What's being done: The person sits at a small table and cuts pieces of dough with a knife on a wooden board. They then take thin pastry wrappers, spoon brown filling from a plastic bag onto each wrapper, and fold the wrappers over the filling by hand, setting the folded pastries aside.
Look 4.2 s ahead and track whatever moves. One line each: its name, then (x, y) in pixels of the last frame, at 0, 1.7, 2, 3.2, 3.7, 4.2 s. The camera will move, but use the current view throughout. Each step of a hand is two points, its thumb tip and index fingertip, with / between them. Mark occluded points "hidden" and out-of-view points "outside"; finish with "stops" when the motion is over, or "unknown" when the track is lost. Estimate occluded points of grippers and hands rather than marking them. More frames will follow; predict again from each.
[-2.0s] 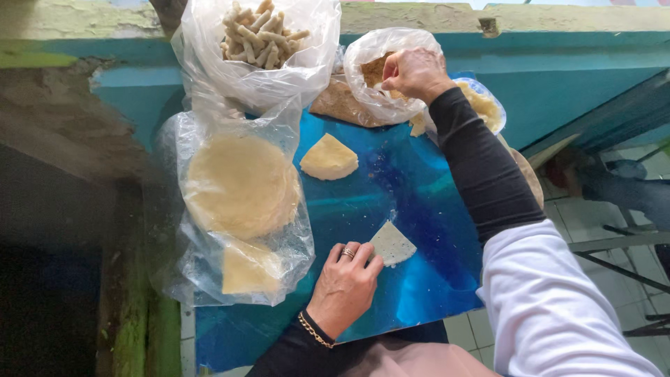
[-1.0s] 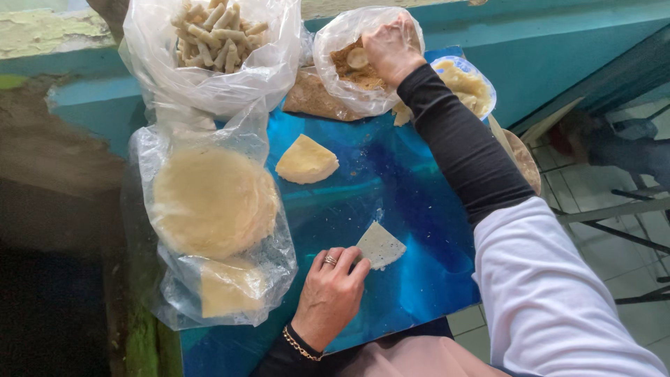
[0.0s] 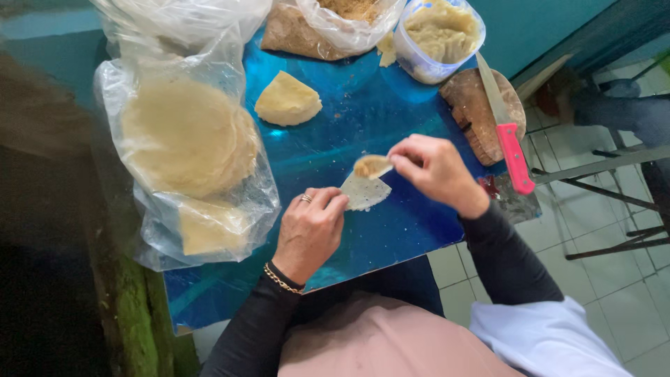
small plastic spoon: (375, 165) hidden (357, 13) stops
left hand: (339, 212)/(343, 201) (333, 201)/(334, 186) (342, 201)/(334, 198) (357, 189)/(353, 187) (359, 205)/(356, 193) (355, 185)/(350, 186)

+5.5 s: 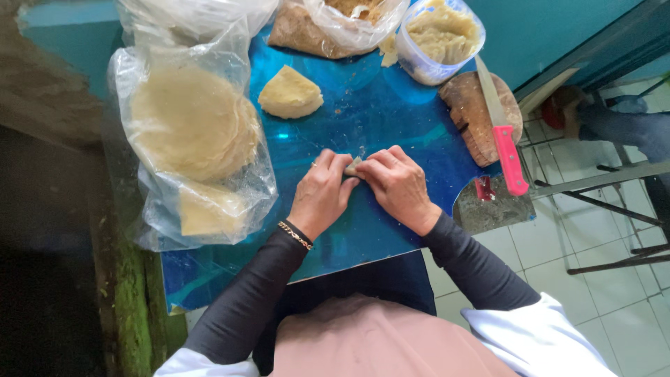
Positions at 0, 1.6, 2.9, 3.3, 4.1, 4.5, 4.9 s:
thin triangular pastry wrapper: hidden hidden (287, 79) (350, 108) (359, 180) stops
left hand: (353, 177)/(350, 171) (312, 148)/(321, 153) (306, 140)/(288, 98) (306, 150)/(298, 109) (333, 210)/(343, 191) stops
right hand: (362, 173)/(361, 168) outside (286, 74)/(289, 71) (366, 116)/(365, 117) (434, 83)/(440, 62) (429, 82)/(433, 68) (388, 153)/(369, 154)

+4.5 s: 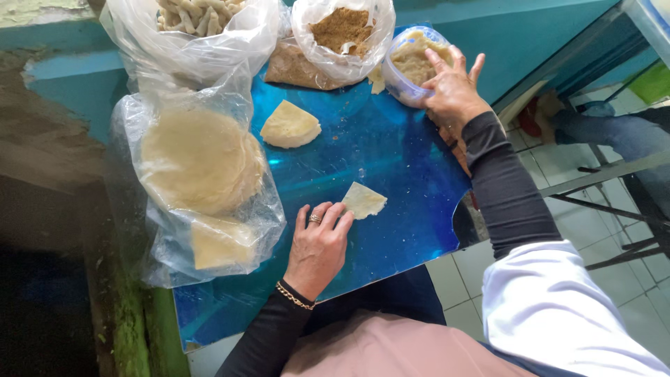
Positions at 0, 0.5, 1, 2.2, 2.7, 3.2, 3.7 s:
small plastic spoon: (348, 47) (348, 47) (348, 47) hidden (340, 28) (373, 67) (376, 198)
left hand: (342, 231)/(349, 213) (343, 230)/(350, 214) (343, 230)/(351, 214) (334, 229)/(343, 208) (333, 223)/(337, 205) (339, 227)/(343, 213) (351, 221)/(353, 205)
right hand: (418, 106)/(420, 93) (390, 174)/(373, 176) (379, 179)/(357, 178) (339, 48)/(333, 43) (347, 13)/(346, 14) (398, 51)/(396, 50) (391, 195)/(387, 188)

